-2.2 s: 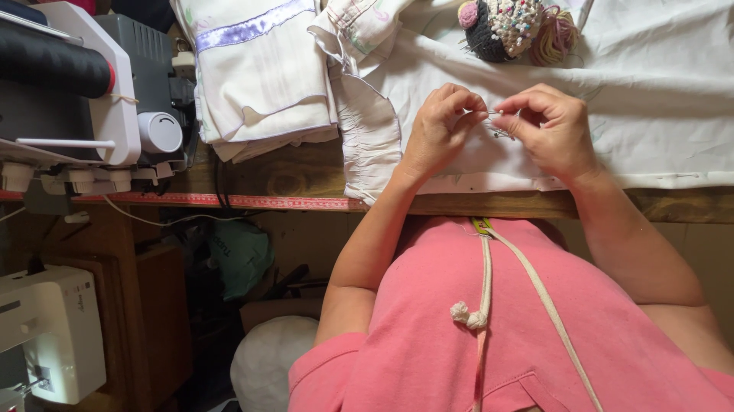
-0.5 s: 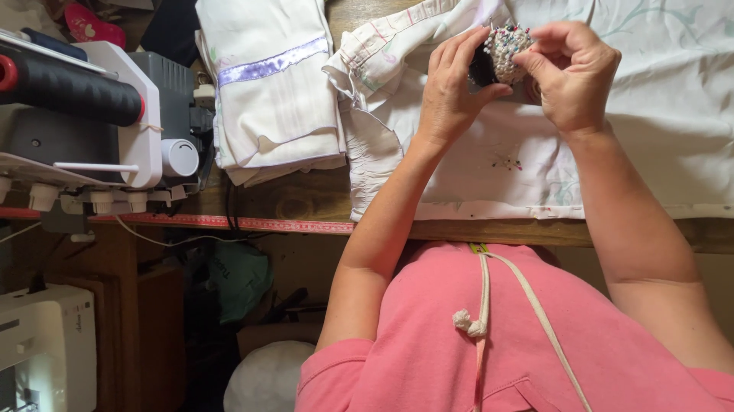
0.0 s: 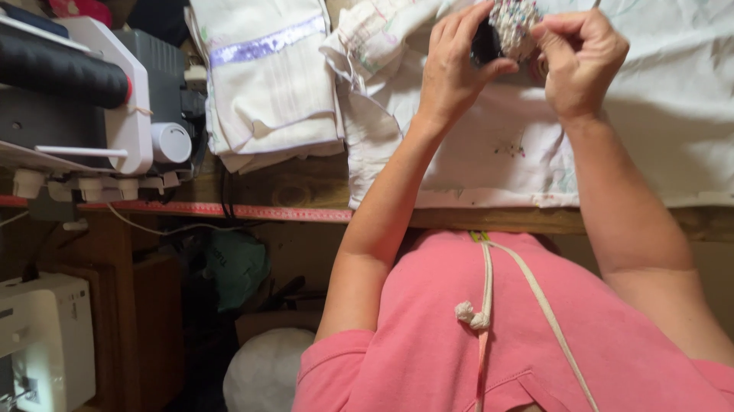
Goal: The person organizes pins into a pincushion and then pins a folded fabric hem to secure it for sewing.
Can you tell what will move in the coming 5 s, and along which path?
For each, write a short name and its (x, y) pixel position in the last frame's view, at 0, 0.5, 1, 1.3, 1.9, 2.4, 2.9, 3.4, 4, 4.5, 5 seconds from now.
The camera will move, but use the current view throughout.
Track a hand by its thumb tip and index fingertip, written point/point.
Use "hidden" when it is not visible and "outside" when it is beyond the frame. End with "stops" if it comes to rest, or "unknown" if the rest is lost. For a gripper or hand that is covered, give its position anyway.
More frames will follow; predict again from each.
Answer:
crocheted pincushion with yarn tassel: (508, 32) (513, 49) (513, 22) stops
left hand: (516, 67)/(491, 4) (515, 68)/(486, 21) (489, 123)/(485, 122) (490, 123)/(491, 124) (490, 63)/(489, 56) (500, 50)/(501, 46) (501, 74)/(498, 44) (486, 143)/(487, 138) (486, 83)/(493, 74) (486, 48)/(495, 45) (494, 64)/(498, 59)
right hand: (542, 23)/(546, 25) (546, 61)/(543, 44) (522, 138)/(523, 127) (526, 131)/(532, 127) (534, 59)/(538, 62) (536, 52)/(540, 51) (526, 101)/(517, 103) (514, 119)/(523, 113) (555, 48)/(544, 44) (532, 38)/(530, 30) (499, 54)/(503, 50)

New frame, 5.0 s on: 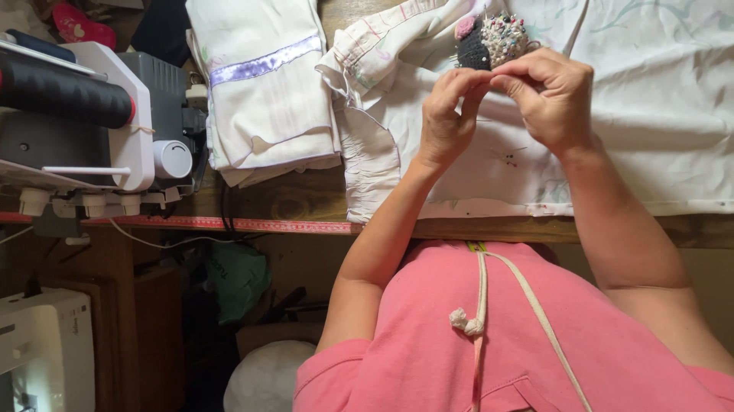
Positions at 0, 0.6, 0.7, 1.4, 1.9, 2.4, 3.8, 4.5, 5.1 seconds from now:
left hand: (485, 84)/(489, 79) (484, 99)/(481, 93) (489, 93)/(486, 90) (482, 76)/(479, 69) (485, 68)/(487, 64) (479, 69)/(491, 65) (466, 39)/(470, 37) (486, 45)/(484, 44) (476, 70)/(471, 52)
right hand: (490, 74)/(494, 72) (502, 94)/(524, 73) (487, 115)/(495, 97) (528, 73)/(534, 82) (508, 69)/(513, 69) (497, 80)/(503, 75) (507, 161)/(514, 155) (537, 41)/(547, 41) (521, 45)/(512, 45)

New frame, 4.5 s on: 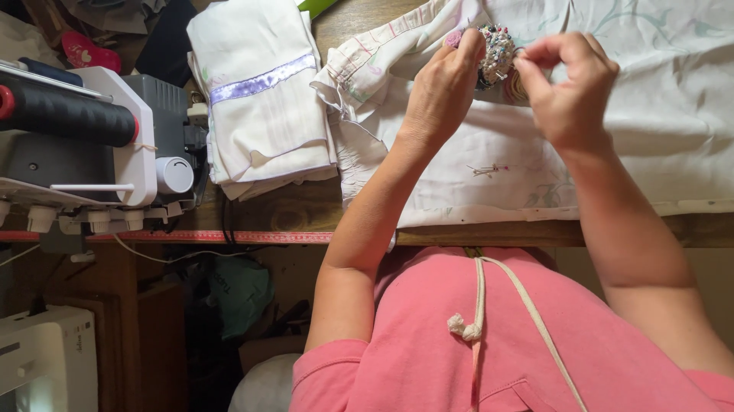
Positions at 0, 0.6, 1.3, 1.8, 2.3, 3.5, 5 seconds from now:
small bunch of ball-head pins: (489, 169) (489, 169) (493, 166) (470, 103) (470, 60) (477, 75) (477, 73)
left hand: (474, 61)/(472, 60) (466, 85)/(461, 68) (479, 162)/(476, 163) (467, 102)/(469, 102) (463, 63)/(465, 58) (469, 81)/(470, 73) (475, 79)/(475, 75)
right hand: (522, 56)/(532, 56) (508, 60)/(499, 60) (509, 168)/(517, 167) (544, 67)/(548, 69) (516, 42)/(515, 39) (482, 69)/(484, 52) (478, 72)/(482, 64)

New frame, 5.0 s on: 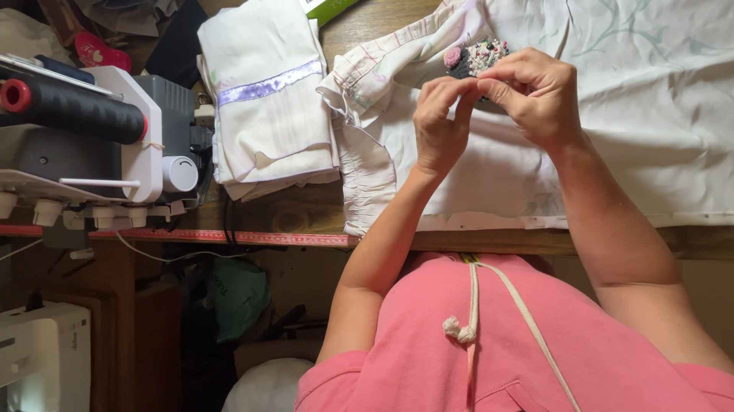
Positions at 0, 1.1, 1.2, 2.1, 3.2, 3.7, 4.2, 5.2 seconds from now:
white floral fabric with ruffled edge: (534, 128) (534, 128) (534, 128) (534, 128) (534, 128) (546, 118) (566, 124) (513, 145)
left hand: (475, 89)/(476, 85) (464, 87)/(471, 82) (464, 90)/(469, 85) (467, 87)/(467, 84) (441, 104)/(436, 81) (434, 109)/(413, 71) (468, 132)/(466, 117) (448, 187)/(449, 177)
right hand: (478, 82)/(482, 75) (474, 101)/(480, 100) (469, 107)/(478, 101) (512, 92)/(514, 96) (557, 67)/(561, 48) unknown

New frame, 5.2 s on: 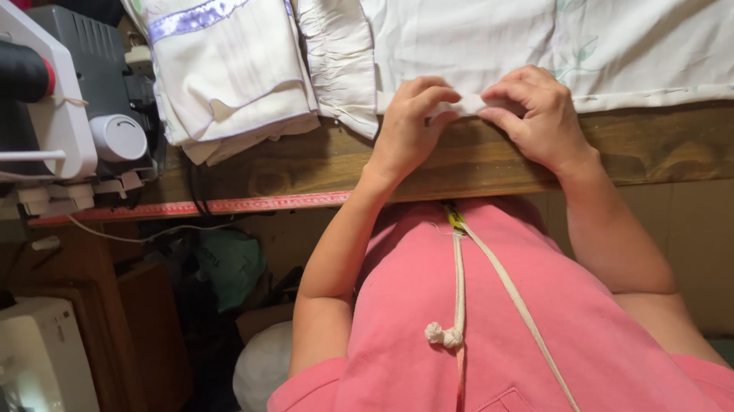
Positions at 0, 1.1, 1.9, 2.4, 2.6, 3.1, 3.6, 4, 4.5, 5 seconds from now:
white floral fabric with ruffled edge: (533, 48) (513, 52) (526, 52) (541, 48) (530, 43) (523, 50) (504, 55) stops
straight sewing pin: hidden hidden (515, 108) (525, 95) (531, 79) (558, 61) (478, 97) (477, 99) (475, 106) (467, 107)
left hand: (455, 111)/(456, 98) (449, 100)/(429, 104) (447, 101)/(426, 102) (450, 104)/(427, 104) (449, 105)/(426, 103) (444, 104)/(425, 94) (452, 119)/(455, 108) (446, 138)/(459, 107) (446, 136)/(457, 108) (453, 137)/(452, 107)
right hand: (480, 109)/(486, 95) (477, 99)/(489, 100) (518, 111)/(520, 108) (527, 93)/(534, 90) (527, 77)/(537, 73) (561, 57)/(574, 61) (480, 92)/(490, 91) (481, 95)/(489, 95) (484, 103)/(494, 104) (475, 104)/(484, 106)

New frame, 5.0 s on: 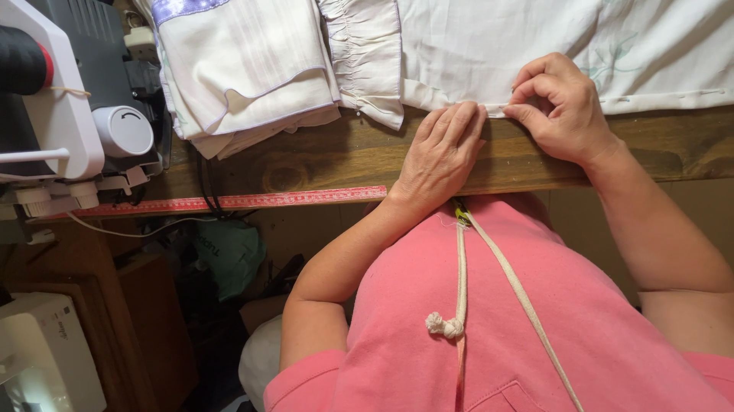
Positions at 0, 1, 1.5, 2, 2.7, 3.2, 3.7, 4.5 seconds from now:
white floral fabric with ruffled edge: (539, 51) (537, 51) (568, 41) (565, 49) (545, 55) (546, 53) (545, 46) (533, 64)
left hand: (481, 139)/(483, 109) (452, 118)/(457, 95) (407, 118)/(414, 82) (376, 137)/(365, 107) (426, 127)/(420, 120) (415, 120)/(413, 129) (414, 122)/(412, 128) (393, 126)/(391, 131)
right hand: (505, 104)/(516, 107) (553, 94)/(573, 73) unknown

